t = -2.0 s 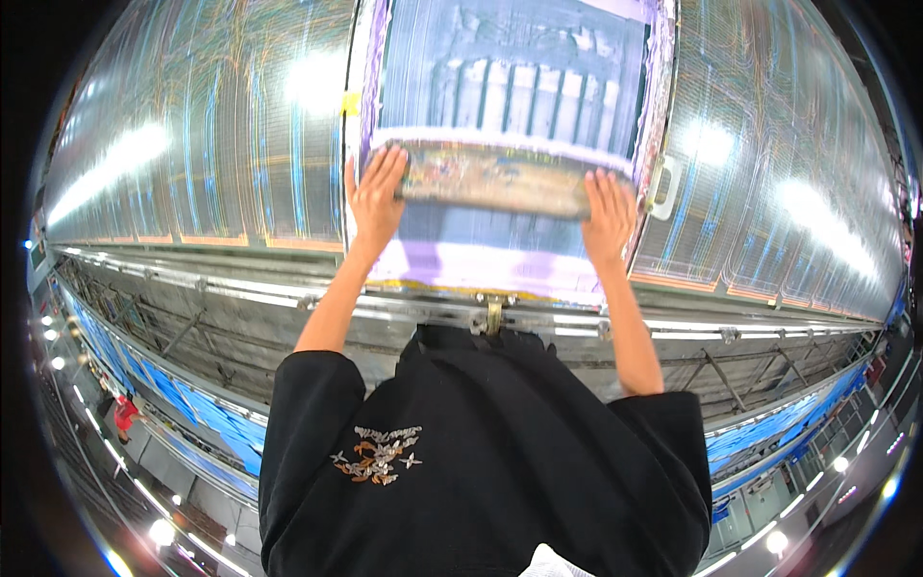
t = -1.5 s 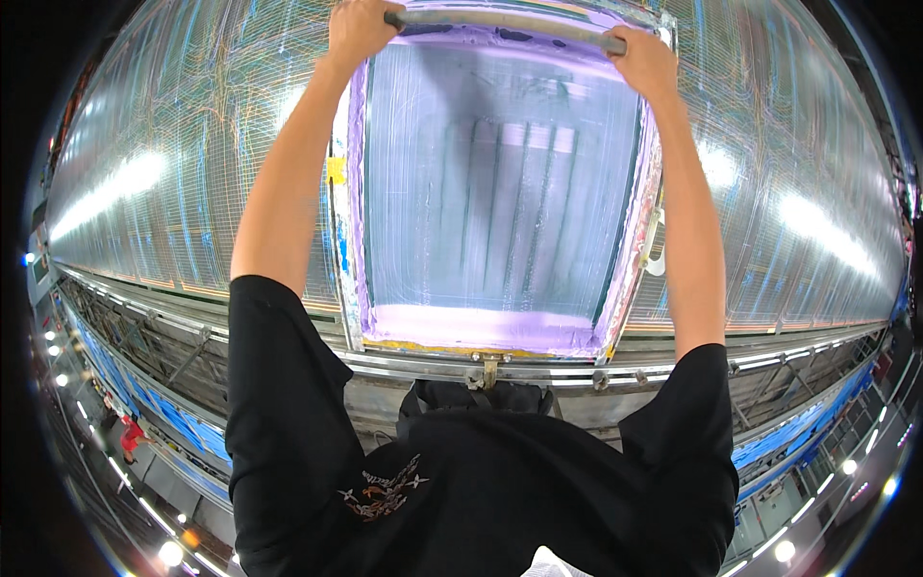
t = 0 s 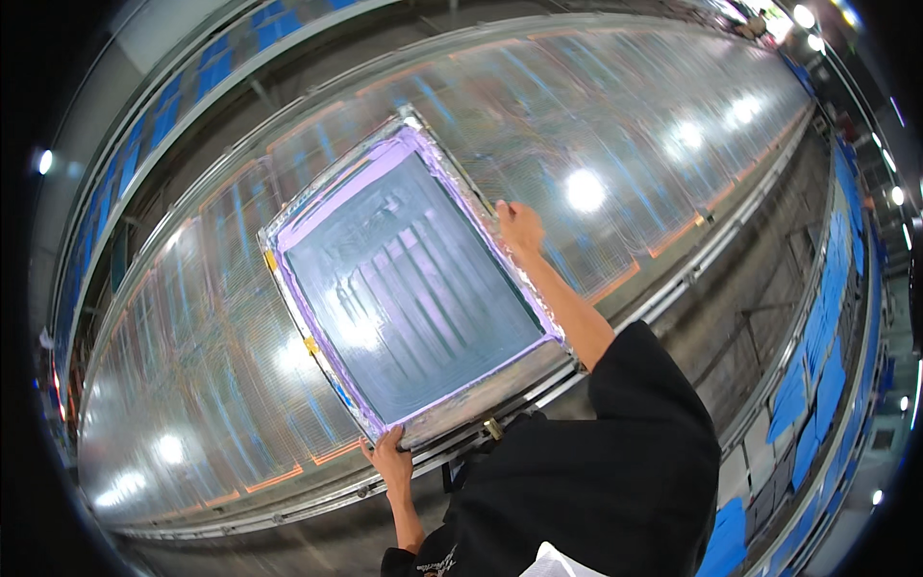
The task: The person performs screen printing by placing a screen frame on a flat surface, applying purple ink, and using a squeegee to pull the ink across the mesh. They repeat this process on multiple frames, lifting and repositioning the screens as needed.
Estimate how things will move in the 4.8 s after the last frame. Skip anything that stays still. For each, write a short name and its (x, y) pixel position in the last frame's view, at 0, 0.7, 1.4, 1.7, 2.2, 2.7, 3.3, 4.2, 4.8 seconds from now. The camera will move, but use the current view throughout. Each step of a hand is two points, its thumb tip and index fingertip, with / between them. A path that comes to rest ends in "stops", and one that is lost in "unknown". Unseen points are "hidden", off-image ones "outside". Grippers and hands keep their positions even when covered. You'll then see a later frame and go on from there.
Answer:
screen printing frame with purple ink: (408, 281) (396, 301) (405, 307) stops
paint-stained wooden squeegee: (483, 392) (472, 396) (470, 397) (469, 400) (456, 396) (460, 411) (355, 217) (464, 415) (470, 404)
left hand: (398, 449)/(399, 432) (399, 441)/(401, 424) (394, 440)/(395, 426) (397, 437)/(395, 425) (396, 432)/(396, 422) (399, 452)/(397, 429) (299, 260)/(299, 247) (402, 455)/(399, 434) (401, 445)/(400, 429)
right hand: (503, 207)/(510, 223) (499, 209)/(509, 221) (507, 219)/(519, 234) (507, 218)/(518, 232) (502, 356)/(492, 324) (534, 379)/(513, 366) (413, 187)/(403, 179) (534, 388)/(516, 373) (493, 200)/(508, 211)

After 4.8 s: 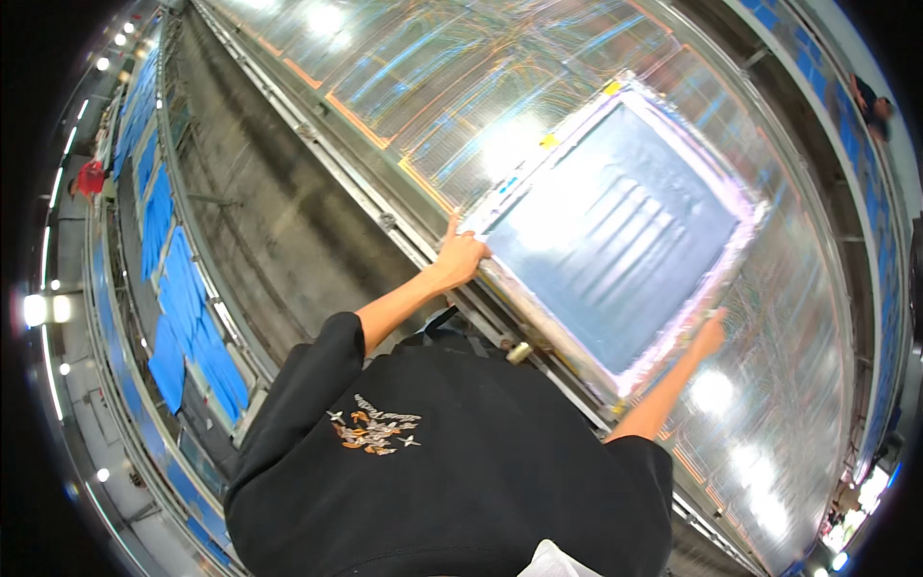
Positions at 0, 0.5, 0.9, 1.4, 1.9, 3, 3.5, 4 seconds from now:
screen printing frame with purple ink: (613, 235) (599, 190) (597, 188) (610, 183) (610, 183) (610, 183) (613, 183) (614, 150)
paint-stained wooden squeegee: (541, 326) (514, 299) (505, 292) (520, 256) (507, 259) (553, 217) (519, 281) (505, 274)
left hand: (473, 263)/(488, 256) (433, 215)/(457, 209) (425, 201)/(450, 196) (445, 188)/(464, 180) (419, 195)/(461, 174) (470, 150)/(503, 140) (427, 192)/(449, 191) (403, 194)/(435, 183)
right hand: (722, 303)/(710, 314) (723, 286)/(701, 289) (726, 292)/(711, 296) (569, 347)/(591, 320) (564, 354)/(582, 320) (614, 315)/(628, 284) (696, 298)/(698, 308) (749, 268)/(724, 278)

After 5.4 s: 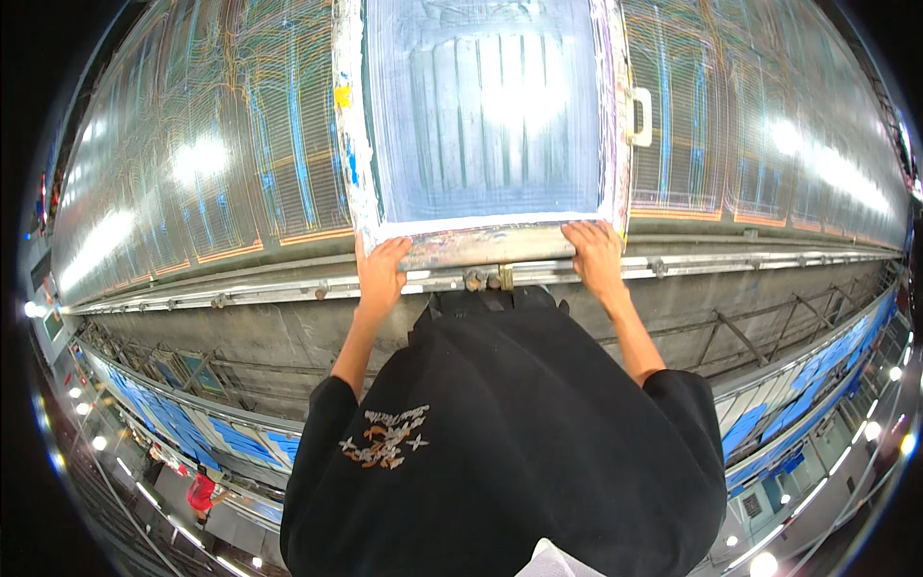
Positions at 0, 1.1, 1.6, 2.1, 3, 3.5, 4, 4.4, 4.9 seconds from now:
screen printing frame with purple ink: (487, 98) (487, 98) (480, 91) (475, 76) (347, 110) (353, 102) stops
paint-stained wooden squeegee: (487, 244) (477, 136) (506, 218) (503, 233) (361, 255) (371, 237) (348, 241) (343, 220) outside
left hand: (396, 269)/(407, 240) (384, 155)/(395, 132) (409, 230)/(413, 212) (395, 253)/(400, 230) (288, 264)/(289, 243) (290, 255)/(293, 242) (283, 256)/(288, 241) (284, 243)/(282, 219) (263, 35)/(267, 24)
right hand: (582, 253)/(568, 229) (581, 144)/(566, 120) (613, 116)/(627, 108) (652, 59)/(642, 77) (510, 70)/(519, 84) (457, 105)/(492, 90) (434, 242)/(423, 229) (427, 215)/(412, 196) outside

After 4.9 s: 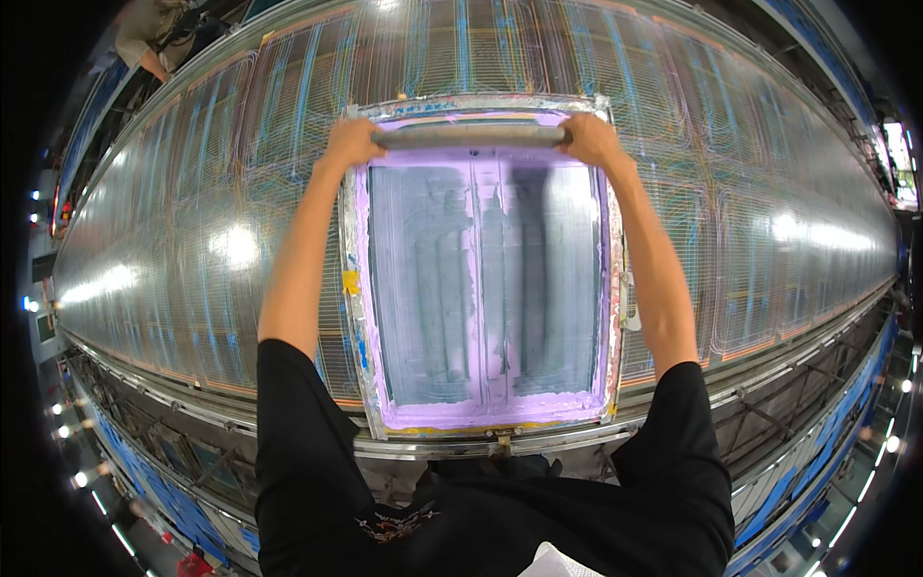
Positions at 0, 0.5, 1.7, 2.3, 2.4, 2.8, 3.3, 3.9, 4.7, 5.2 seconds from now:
paint-stained wooden squeegee: (472, 137) (477, 252) (497, 423) (496, 419) (500, 418) (503, 428) (494, 421) (478, 360) (479, 219) (476, 435)
left hand: (386, 154)/(388, 139) (388, 271)/(395, 245) (415, 432)/(420, 411) (399, 437)/(408, 416) (399, 434)/(410, 414) (403, 437)/(415, 421) (399, 431)/(406, 417) (387, 376)/(396, 347) (369, 232)/(382, 206) (393, 446)/(399, 428)
right hand: (563, 148)/(559, 136) (574, 253)/(562, 237) (645, 256)/(646, 265) (640, 257)/(635, 272) (643, 255)/(638, 270) (640, 252)/(635, 259) (571, 426)/(572, 410) (576, 360)/(566, 338) (580, 231)/(574, 214) (553, 441)/(550, 426)

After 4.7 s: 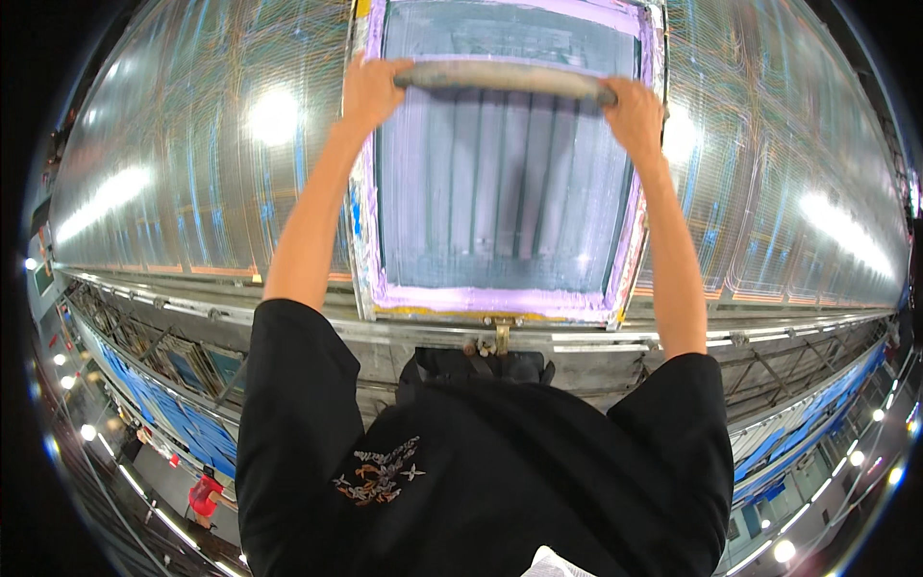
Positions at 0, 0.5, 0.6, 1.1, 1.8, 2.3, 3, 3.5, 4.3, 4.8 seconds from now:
screen printing frame with purple ink: (505, 147) (505, 147) (505, 147) (519, 175) (462, 171) (475, 170) stops
paint-stained wooden squeegee: (505, 78) (485, 310) (480, 310) (508, 317) (464, 321) (475, 324) (468, 315) (454, 333) (465, 51) (456, 162)
left hand: (395, 88)/(410, 66) (398, 316)/(406, 295) (402, 311)/(402, 290) (396, 330)/(406, 312) (365, 331)/(374, 312) (376, 322)/(386, 304) (373, 310)/(381, 297) (365, 326)/(379, 312) (363, 66)/(371, 49) (354, 171)/(370, 150)
right hand: (608, 102)/(602, 84) (566, 333)/(564, 312) (559, 333)/(565, 298) (663, 185)/(657, 192) (631, 178)/(625, 191) (644, 167)/(643, 178) (623, 197)/(644, 189) (558, 352)/(545, 329) (569, 65)/(566, 49) (566, 183)/(553, 161)

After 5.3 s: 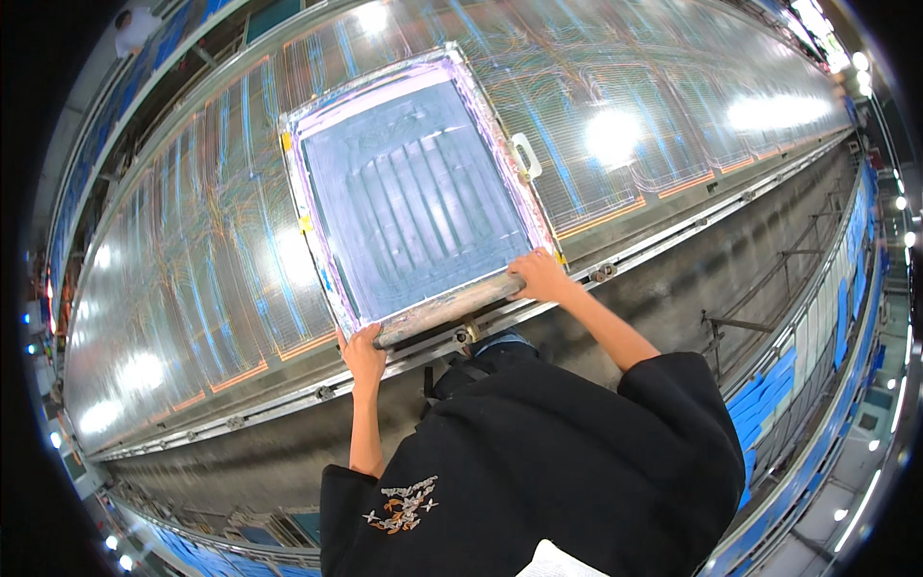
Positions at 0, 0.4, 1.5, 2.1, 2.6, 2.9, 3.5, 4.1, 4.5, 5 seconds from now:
screen printing frame with purple ink: (415, 199) (414, 188) (303, 240) (303, 251) (303, 251) (303, 251) (303, 251) (303, 251) (305, 252) (303, 239)
paint-stained wooden squeegee: (447, 309) (457, 303) (344, 354) (337, 352) (321, 369) (299, 300) (261, 169) (324, 358) (332, 350) (337, 349)
left hand: (374, 348)/(378, 327) (370, 341)/(375, 323) (272, 391)/(275, 371) (268, 386)/(271, 370) (274, 397)/(275, 375) (248, 338)/(249, 311) (219, 204)/(219, 192) (273, 384)/(273, 363) (282, 368)/(285, 357) (281, 386)/(282, 366)
right hand: (521, 296)/(513, 273) (515, 136)/(527, 145) (382, 180)/(393, 187) (343, 247)/(351, 217) (387, 352)/(372, 335) (354, 281)/(338, 264) (309, 146)/(303, 138) (385, 347)/(370, 328) (389, 231)/(408, 216) (369, 157)/(390, 168)

